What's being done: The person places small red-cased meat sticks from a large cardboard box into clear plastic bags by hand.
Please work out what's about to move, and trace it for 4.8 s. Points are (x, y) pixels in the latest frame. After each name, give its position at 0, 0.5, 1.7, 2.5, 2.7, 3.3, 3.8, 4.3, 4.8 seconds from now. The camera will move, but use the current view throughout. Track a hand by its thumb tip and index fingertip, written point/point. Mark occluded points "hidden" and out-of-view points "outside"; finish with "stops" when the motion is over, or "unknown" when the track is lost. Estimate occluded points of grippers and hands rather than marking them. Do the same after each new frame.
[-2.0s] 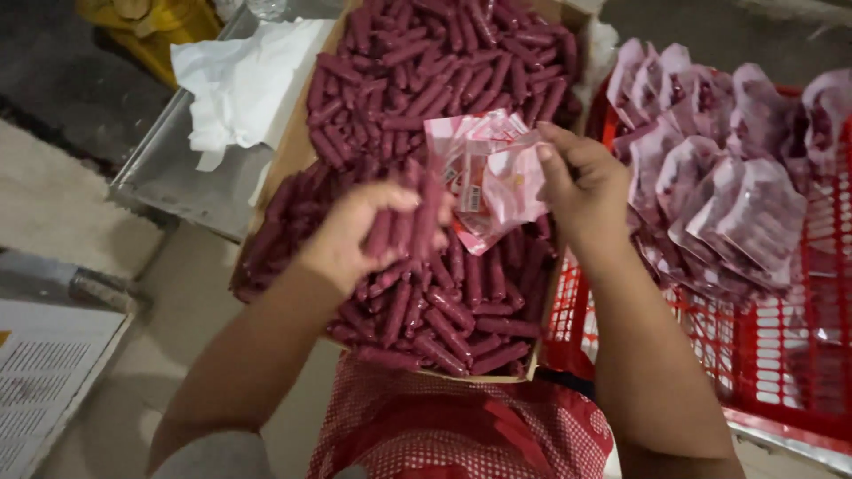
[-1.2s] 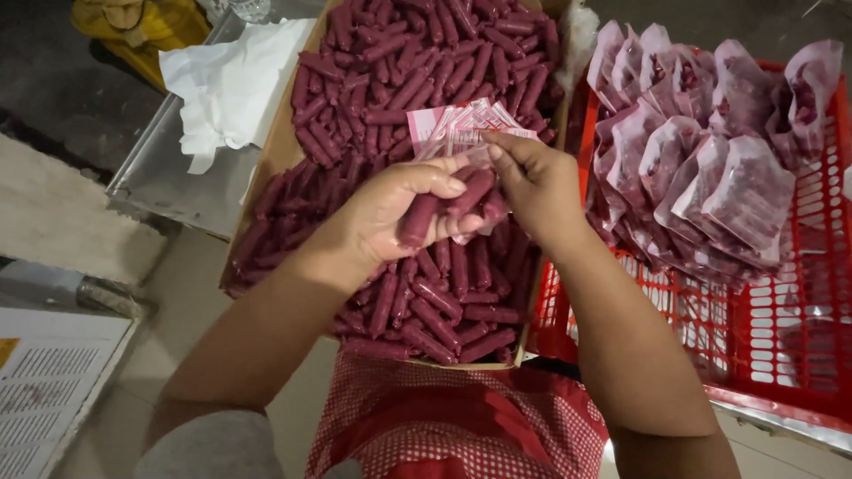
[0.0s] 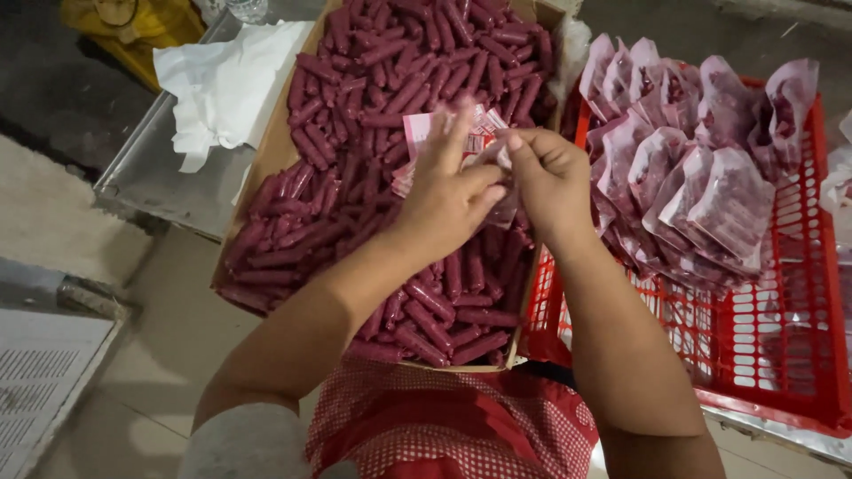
clear plastic bag with pink print: (498, 180) (484, 143) (504, 134) (493, 146) (524, 124) (538, 119) (685, 109) (785, 212) (778, 216)
bunch of red meat sticks: (498, 202) (495, 164) (514, 148) (499, 158) (526, 132) (550, 127) (709, 121) (803, 218) (790, 221)
left hand: (501, 183)/(504, 171) (469, 153)/(476, 107) (450, 151)/(473, 107) (439, 106)/(448, 83) (470, 105)/(451, 79) (494, 99)/(463, 77) (662, 68)/(658, 73) (759, 181)/(758, 153) (536, 84)/(531, 88)
right hand: (511, 136)/(495, 134) (527, 147)/(503, 133) (505, 161)/(492, 128) (515, 139)/(502, 133) (544, 124)/(527, 119) (573, 115)/(522, 105) (571, 141)/(535, 152) (548, 133)/(506, 127) (593, 114)/(589, 110)

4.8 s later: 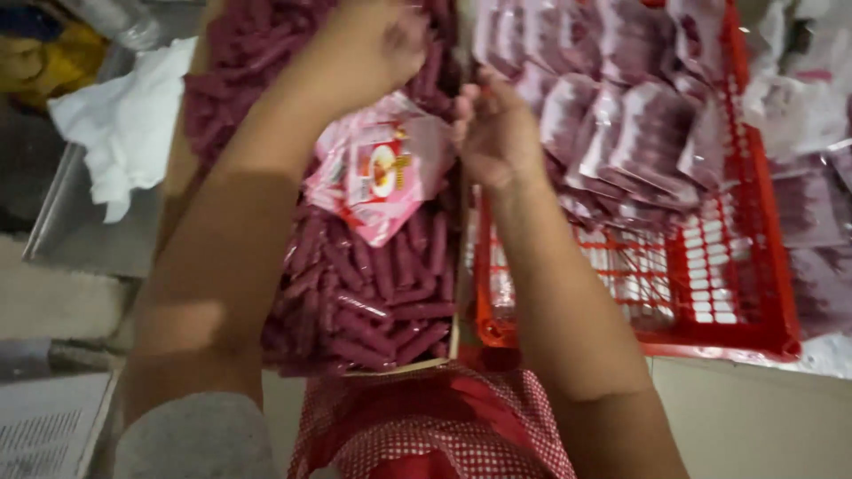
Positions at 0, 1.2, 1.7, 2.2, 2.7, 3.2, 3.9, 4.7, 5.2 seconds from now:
clear plastic bag with pink print: (386, 166) (363, 111) (386, 136) (386, 126) (392, 128) (379, 141) (393, 118) (377, 123) (366, 150)
bunch of red meat sticks: hidden hidden hidden hidden hidden hidden (269, 217) (224, 221) (330, 193)
left hand: (415, 58)/(409, 63) (328, 119)/(317, 55) (375, 144)/(365, 134) (242, 224)/(240, 181) (277, 273)/(257, 218) (307, 255)/(280, 181) (276, 236)/(294, 216) (230, 232)/(243, 214) (335, 225)/(330, 191)
right hand: (487, 76)/(484, 73) (406, 117)/(400, 105) (389, 128)/(403, 139) (413, 122)/(410, 120) (422, 117)/(415, 105) (402, 127)/(397, 122) (415, 107)/(407, 102) (400, 129)/(382, 118) (373, 143)/(369, 145)

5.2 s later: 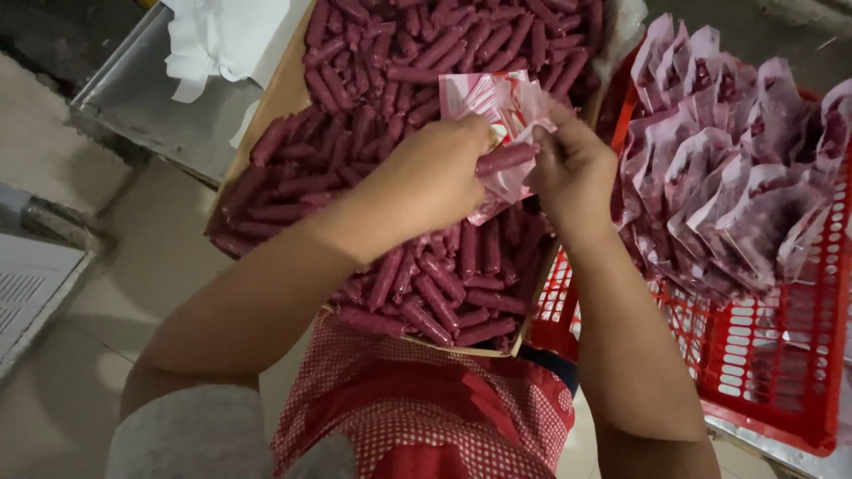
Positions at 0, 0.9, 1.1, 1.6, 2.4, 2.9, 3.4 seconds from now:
clear plastic bag with pink print: (519, 133) (542, 168) (547, 169) (558, 170) (532, 168) (510, 131) (515, 111)
bunch of red meat sticks: (486, 164) (552, 124) (574, 102) (556, 179) (526, 185) (509, 159) (507, 140)
left hand: (480, 197)/(483, 161) (576, 108)/(577, 92) (608, 77)/(614, 56) (563, 137)/(578, 122) (514, 171)/(527, 156) (498, 152)/(530, 97) (467, 167)/(490, 126)
right hand: (532, 130)/(527, 130) (556, 115)/(552, 155) (562, 122)/(570, 158) (575, 122)/(562, 124) (542, 130)/(530, 117) (549, 116)/(501, 133) (544, 127)/(510, 117)

